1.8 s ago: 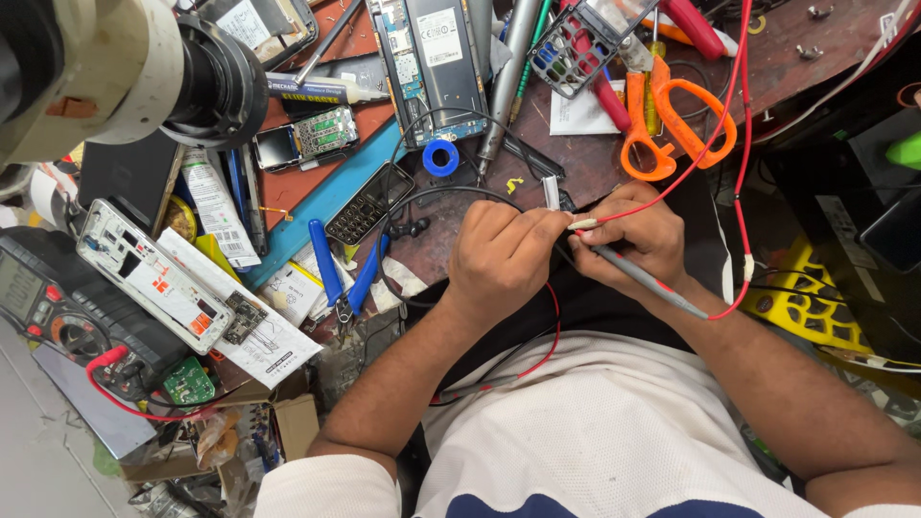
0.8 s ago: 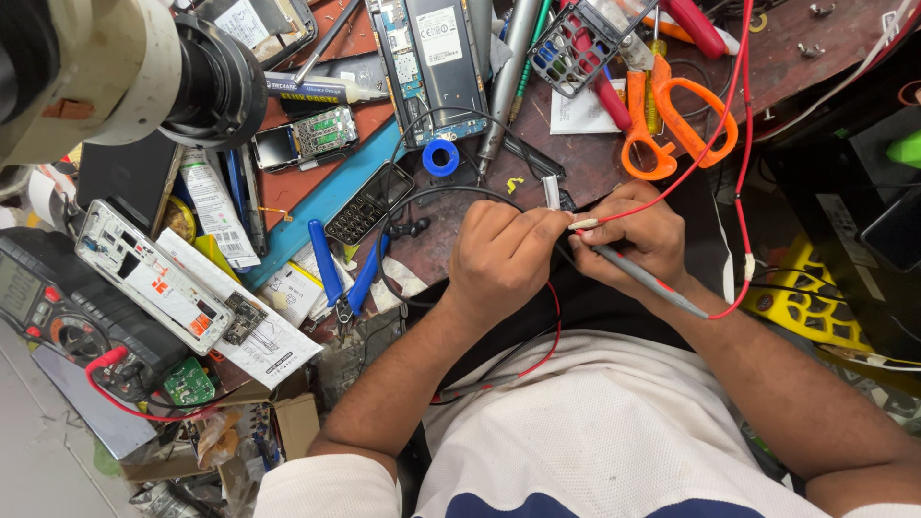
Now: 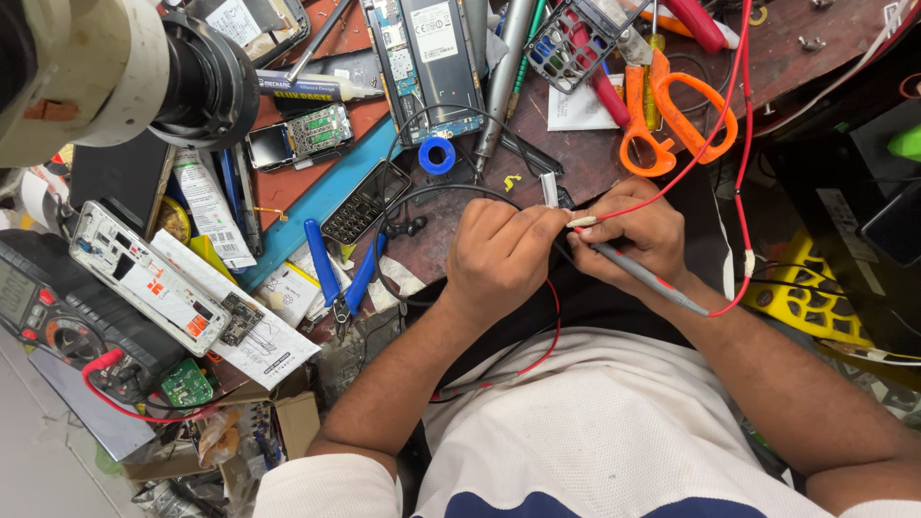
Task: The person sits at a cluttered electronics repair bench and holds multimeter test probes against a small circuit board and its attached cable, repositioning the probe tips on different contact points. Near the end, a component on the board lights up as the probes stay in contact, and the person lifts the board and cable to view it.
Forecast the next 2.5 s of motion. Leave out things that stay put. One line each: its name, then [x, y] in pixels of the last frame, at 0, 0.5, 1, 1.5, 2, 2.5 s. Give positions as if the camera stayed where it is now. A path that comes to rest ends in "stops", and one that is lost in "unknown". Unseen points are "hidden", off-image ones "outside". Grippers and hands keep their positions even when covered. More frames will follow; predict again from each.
grey test probe with red lead: [646, 276] [647, 277] [646, 277] [627, 264] stops

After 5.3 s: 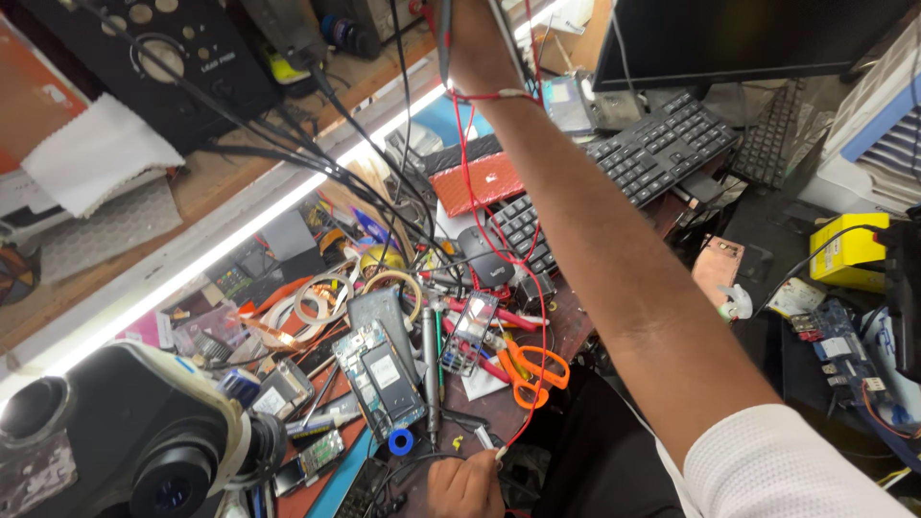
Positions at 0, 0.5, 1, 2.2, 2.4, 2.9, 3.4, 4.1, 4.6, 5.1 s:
grey test probe with red lead: hidden [714, 354] [617, 456] [583, 467] [584, 468] [580, 468] [586, 467] [601, 464] stops
red wire with white taped tip: [501, 452] [516, 454] [513, 451] [500, 459] [501, 459] [510, 456] [513, 453] [524, 448] stops

